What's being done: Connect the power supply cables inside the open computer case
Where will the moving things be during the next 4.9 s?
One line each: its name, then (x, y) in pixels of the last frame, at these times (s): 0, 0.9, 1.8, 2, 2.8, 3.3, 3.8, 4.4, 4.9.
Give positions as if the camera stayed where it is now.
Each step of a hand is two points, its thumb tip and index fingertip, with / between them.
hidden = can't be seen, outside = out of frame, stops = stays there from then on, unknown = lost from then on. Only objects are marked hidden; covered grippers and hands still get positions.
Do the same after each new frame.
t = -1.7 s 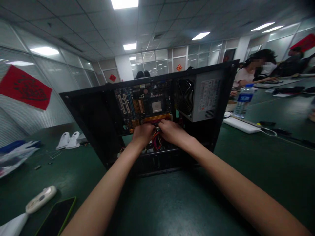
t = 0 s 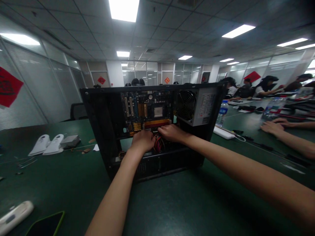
left hand: (155, 137)/(152, 141) (155, 133)/(155, 133) (155, 133)/(157, 133) (155, 133)/(156, 133) (155, 133)/(156, 134) (155, 137)/(155, 134) (160, 139)/(166, 134) (153, 131)/(155, 131) (158, 136)/(161, 136)
right hand: (162, 133)/(161, 133) (165, 133)/(162, 132) (165, 132)/(163, 133) (165, 132)/(163, 133) (166, 132)/(164, 134) (157, 131)/(156, 131) (157, 135)/(155, 136) (161, 151)/(162, 153) (160, 148)/(161, 154)

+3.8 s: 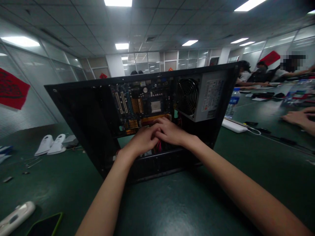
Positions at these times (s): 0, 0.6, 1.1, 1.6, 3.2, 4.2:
small cream oval device: (16, 218) (16, 218) (16, 218) (16, 218) (19, 225) (21, 216)
left hand: (157, 137)/(165, 132) (150, 129)/(153, 129) (156, 134)/(159, 133) outside outside/(22, 217) (15, 213)/(15, 208)
right hand: (154, 133)/(153, 134) (160, 149)/(161, 152) (157, 147)/(159, 154) unknown

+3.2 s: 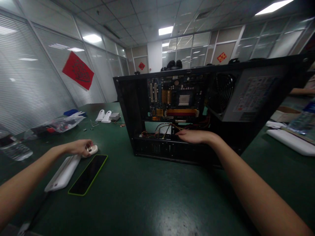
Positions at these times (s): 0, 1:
left hand: (89, 154)/(91, 148) (90, 144)/(89, 143)

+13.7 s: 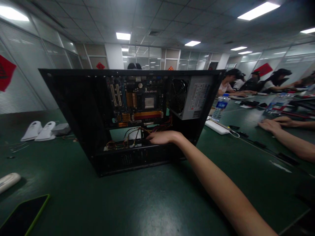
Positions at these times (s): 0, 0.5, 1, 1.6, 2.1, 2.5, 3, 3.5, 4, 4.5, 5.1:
multicolored power cable bundle with black connector: (146, 136) (148, 135) (162, 119) (151, 121) (154, 120) (158, 119) (155, 121) (154, 126) (149, 130) (148, 133) (147, 133)
right hand: (150, 143)/(145, 146) (151, 144)/(148, 144) (157, 110)/(155, 122) (149, 105)/(148, 118) (150, 107)/(148, 112) (153, 107)/(149, 113) (157, 106)/(147, 100) (152, 114)/(146, 112) (155, 125)/(153, 123) (154, 127)/(151, 125) (154, 127)/(151, 126)

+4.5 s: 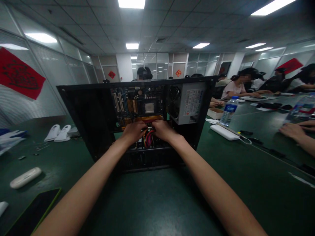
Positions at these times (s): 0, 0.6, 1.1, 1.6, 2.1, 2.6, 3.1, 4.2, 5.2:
left hand: (147, 131)/(147, 129) (146, 132)/(147, 130) (146, 130)/(144, 130) (145, 130)/(145, 130) (145, 131)/(145, 131) (145, 130)/(144, 131) (145, 130)/(145, 131) (143, 135)/(144, 137) (143, 134)/(143, 137)

